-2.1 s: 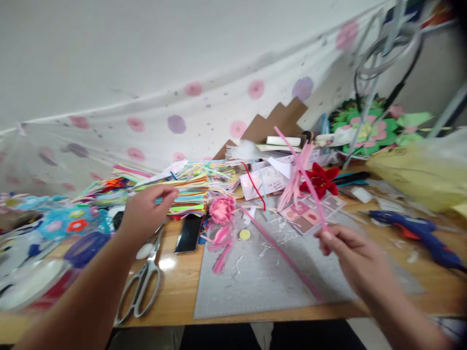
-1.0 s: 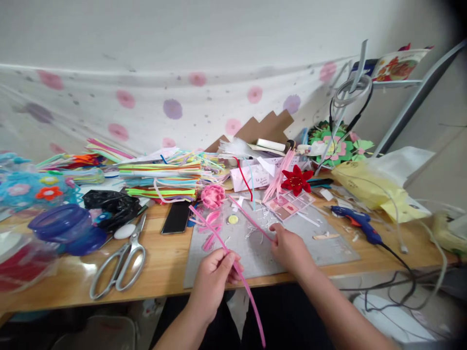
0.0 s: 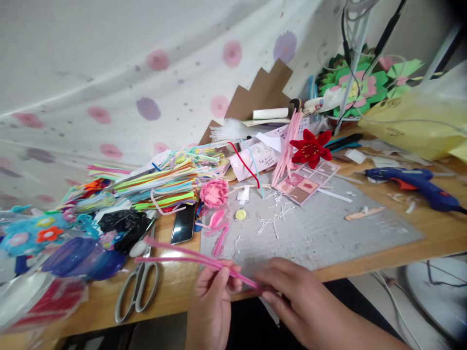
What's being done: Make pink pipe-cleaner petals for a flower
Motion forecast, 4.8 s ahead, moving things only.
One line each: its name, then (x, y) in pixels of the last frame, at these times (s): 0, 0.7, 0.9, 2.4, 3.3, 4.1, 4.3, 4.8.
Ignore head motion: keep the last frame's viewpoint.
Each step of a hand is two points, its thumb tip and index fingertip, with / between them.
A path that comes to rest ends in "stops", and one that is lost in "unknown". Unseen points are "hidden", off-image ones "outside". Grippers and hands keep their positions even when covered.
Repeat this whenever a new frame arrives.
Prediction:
long pink pipe cleaner: (207, 260) (269, 206) (267, 199) (292, 218) stops
long pink pipe cleaner: (204, 262) (267, 209) (265, 201) (290, 221) stops
pink pipe-cleaner flower: (214, 193) (214, 193) (214, 193) (165, 188) (150, 241) stops
single pink pipe-cleaner petal: (216, 219) (216, 219) (202, 209) (257, 192) (254, 197) (254, 196) (253, 197) (236, 208)
pair of pink pipe-cleaner petals: hidden hidden hidden (219, 187) (219, 187) (221, 188) (222, 188) (222, 230)
left hand: (231, 270)/(231, 265) (205, 225)/(207, 228) (194, 221)/(196, 225) (187, 193)/(180, 185) (159, 248)/(152, 252) (220, 186)/(217, 182) (220, 193)/(219, 186) (224, 237)/(225, 229)
right hand: (267, 297)/(251, 293) (291, 223)/(284, 213) (293, 217)/(287, 209) (247, 202)/(244, 208) (245, 208)/(246, 216) (245, 207)/(244, 214) (244, 208)/(243, 214) (230, 237)/(230, 230)

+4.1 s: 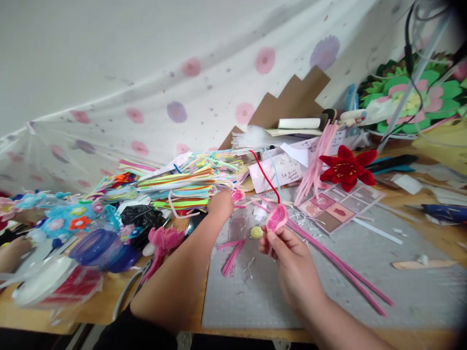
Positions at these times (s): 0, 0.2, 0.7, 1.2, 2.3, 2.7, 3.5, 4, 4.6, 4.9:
single pink pipe-cleaner petal: (277, 218) (276, 219) (255, 229) (253, 229) (233, 298) (242, 304) (236, 316) (239, 321) (244, 333) (243, 331)
pair of pink pipe-cleaner petals: (238, 197) (240, 199) (240, 254) (185, 254) (195, 269) stops
left hand: (237, 196)/(234, 190) (238, 204)/(237, 197) (242, 265)/(242, 252) (190, 262)/(190, 274) (233, 308)/(239, 311) (238, 306)/(239, 313) unknown
right hand: (268, 230)/(264, 237) (266, 231)/(263, 235) (247, 261)/(247, 253) (253, 251)/(254, 254) (243, 316)/(241, 313) (241, 321)/(251, 327) outside/(255, 343) outside outside outside

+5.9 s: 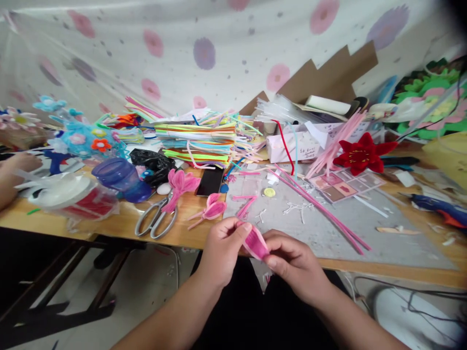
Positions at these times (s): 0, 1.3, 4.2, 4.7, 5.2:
single pink pipe-cleaner petal: (255, 242) (260, 241) (188, 197) stops
right hand: (265, 256)/(259, 257) (265, 256)/(266, 259) (272, 245)/(269, 251) (273, 245)/(269, 250) unknown

